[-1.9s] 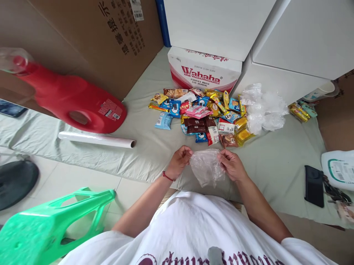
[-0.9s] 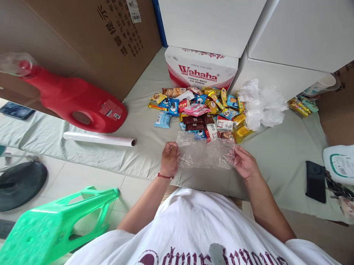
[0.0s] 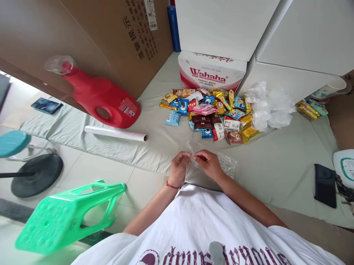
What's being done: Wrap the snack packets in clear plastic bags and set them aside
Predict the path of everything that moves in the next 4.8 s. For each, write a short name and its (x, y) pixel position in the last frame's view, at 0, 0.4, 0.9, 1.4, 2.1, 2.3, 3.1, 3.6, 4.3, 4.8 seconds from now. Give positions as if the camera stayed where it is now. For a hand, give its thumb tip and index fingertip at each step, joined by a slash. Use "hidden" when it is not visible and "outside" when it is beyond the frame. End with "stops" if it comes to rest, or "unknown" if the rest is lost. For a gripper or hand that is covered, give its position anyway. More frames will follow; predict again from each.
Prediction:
clear plastic sheet: (210, 162) (206, 165) (201, 159) (200, 164) (212, 166) (208, 167) stops
dark brown snack packet: (202, 122) (202, 122) (202, 122) (202, 122) (202, 122) (202, 122) (204, 122) (206, 153) stops
dark brown snack packet: (215, 119) (215, 119) (215, 119) (215, 119) (215, 119) (215, 119) (215, 119) (215, 119) (219, 117) (207, 153)
right hand: (194, 157)/(195, 158) (233, 144)/(235, 148) (215, 125)/(215, 124) (223, 152)/(224, 149) (214, 198)/(206, 183) (226, 185)/(219, 178) (204, 130)/(203, 116) (209, 160)/(207, 145) (218, 123)/(221, 116) (208, 163)/(207, 149)

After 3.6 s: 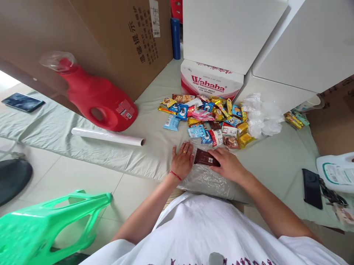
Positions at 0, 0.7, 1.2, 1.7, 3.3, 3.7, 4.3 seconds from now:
clear plastic sheet: (210, 175) (210, 175) (210, 175) (206, 171) (207, 158) (203, 160) (215, 163)
dark brown snack packet: (206, 158) (206, 161) (206, 161) (206, 161) (204, 159) (204, 161) (211, 163)
dark brown snack packet: (213, 126) (218, 123) (206, 159) (206, 160) (204, 159) (204, 160) (211, 163)
left hand: (192, 154)/(194, 144) (192, 153)/(193, 143) (189, 152)/(191, 144) (178, 191)/(181, 185) (201, 159)/(205, 159) (176, 144)/(180, 149) (206, 159)/(210, 159)
right hand: (210, 165)/(207, 150) (218, 129)/(220, 123) (209, 169)/(207, 154) (222, 198)/(214, 192) (212, 166)/(207, 166) (207, 172)/(206, 172) (223, 161)/(218, 160)

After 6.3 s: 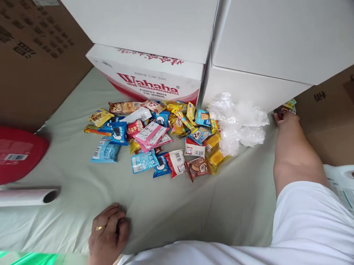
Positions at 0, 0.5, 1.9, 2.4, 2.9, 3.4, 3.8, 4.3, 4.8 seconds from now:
clear plastic sheet: hidden hidden (153, 203) (175, 186) (158, 190) (158, 198) (170, 197) (152, 217) (159, 219)
left hand: (124, 217)/(126, 216) (123, 220)/(126, 219) (138, 195)/(148, 195) (172, 204)/(168, 196) (140, 183)/(140, 188) (124, 186)/(135, 192) (128, 185)/(136, 194) (128, 213)/(142, 202) (124, 193)/(127, 200)
right hand: (288, 98)/(283, 103) (261, 137)/(261, 133) (162, 215)/(162, 212) (172, 201)/(174, 195) (194, 197)/(196, 193) (175, 204)/(181, 196) (191, 226)/(197, 214) (152, 215)/(155, 213) (189, 207)/(197, 198)

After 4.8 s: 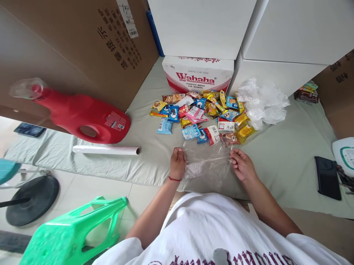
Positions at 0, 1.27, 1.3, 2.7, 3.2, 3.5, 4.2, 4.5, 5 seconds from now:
clear plastic sheet: (207, 163) (220, 169) (219, 170) (207, 171) (213, 172) (213, 172) (198, 170) (187, 171) (203, 166)
left hand: (183, 147)/(183, 154) (202, 162)/(200, 166) (203, 163)/(201, 167) (181, 166)/(178, 173) (198, 179)/(200, 157) (198, 167)/(190, 168) (173, 175)/(164, 184) (159, 190)/(150, 193) (186, 159)/(187, 157)
right hand: (230, 152)/(233, 153) (237, 187)/(246, 160) (231, 193)/(240, 163) (225, 143)/(226, 145) (220, 147)/(220, 148) (227, 144)/(225, 144) (188, 144)/(192, 140) (178, 143)/(181, 141) (218, 138)/(222, 145)

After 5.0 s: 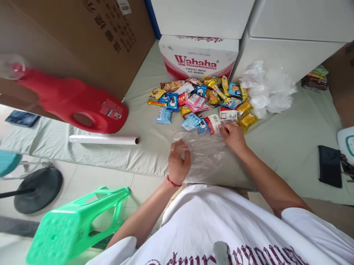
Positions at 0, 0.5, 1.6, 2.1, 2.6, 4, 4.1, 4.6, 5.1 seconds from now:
clear plastic sheet: (204, 155) (210, 155) (207, 162) stops
long yellow snack packet: (221, 94) (221, 94) (221, 94) (217, 98) (242, 86) (202, 151) stops
yellow and brown snack packet: hidden hidden hidden hidden hidden (221, 103) (218, 110) (198, 148) (200, 151)
left hand: (186, 148)/(187, 146) (190, 150)/(189, 140) (189, 143)/(189, 132) stops
right hand: (220, 126)/(223, 134) (247, 123)/(242, 123) (229, 139)/(225, 137) (221, 107)/(222, 102) (244, 93)/(249, 91) (225, 107)/(222, 107) (230, 110)/(229, 109) (199, 157)/(199, 147) (202, 161)/(198, 147)

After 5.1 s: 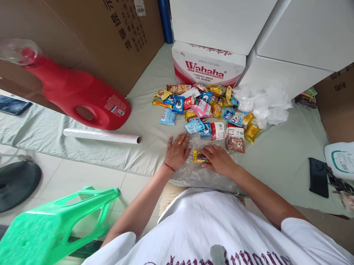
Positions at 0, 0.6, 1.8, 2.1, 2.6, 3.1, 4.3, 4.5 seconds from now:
clear plastic sheet: (204, 169) (206, 167) (212, 154) (205, 155) (199, 153) (198, 155) (208, 154) (213, 156)
long yellow snack packet: (201, 158) (201, 158) (211, 158) (208, 157) (202, 157) (205, 156) (210, 155) (214, 157)
yellow and brown snack packet: (201, 155) (206, 156) (210, 156) (207, 156) (201, 156) (204, 154) (209, 153) (213, 156)
left hand: (190, 146)/(191, 136) (180, 185)/(184, 181) (202, 155)/(206, 152) (202, 155)/(204, 156) (193, 148)/(190, 128) (177, 157)/(174, 165) (204, 153)/(197, 145) (207, 157)/(203, 152)
right hand: (204, 165)/(201, 151) (229, 184)/(225, 185) (213, 135)/(213, 137) (215, 158)/(212, 160) (212, 165)/(209, 169) (212, 168)/(212, 167) (222, 154)/(223, 150) (226, 158)/(226, 158)

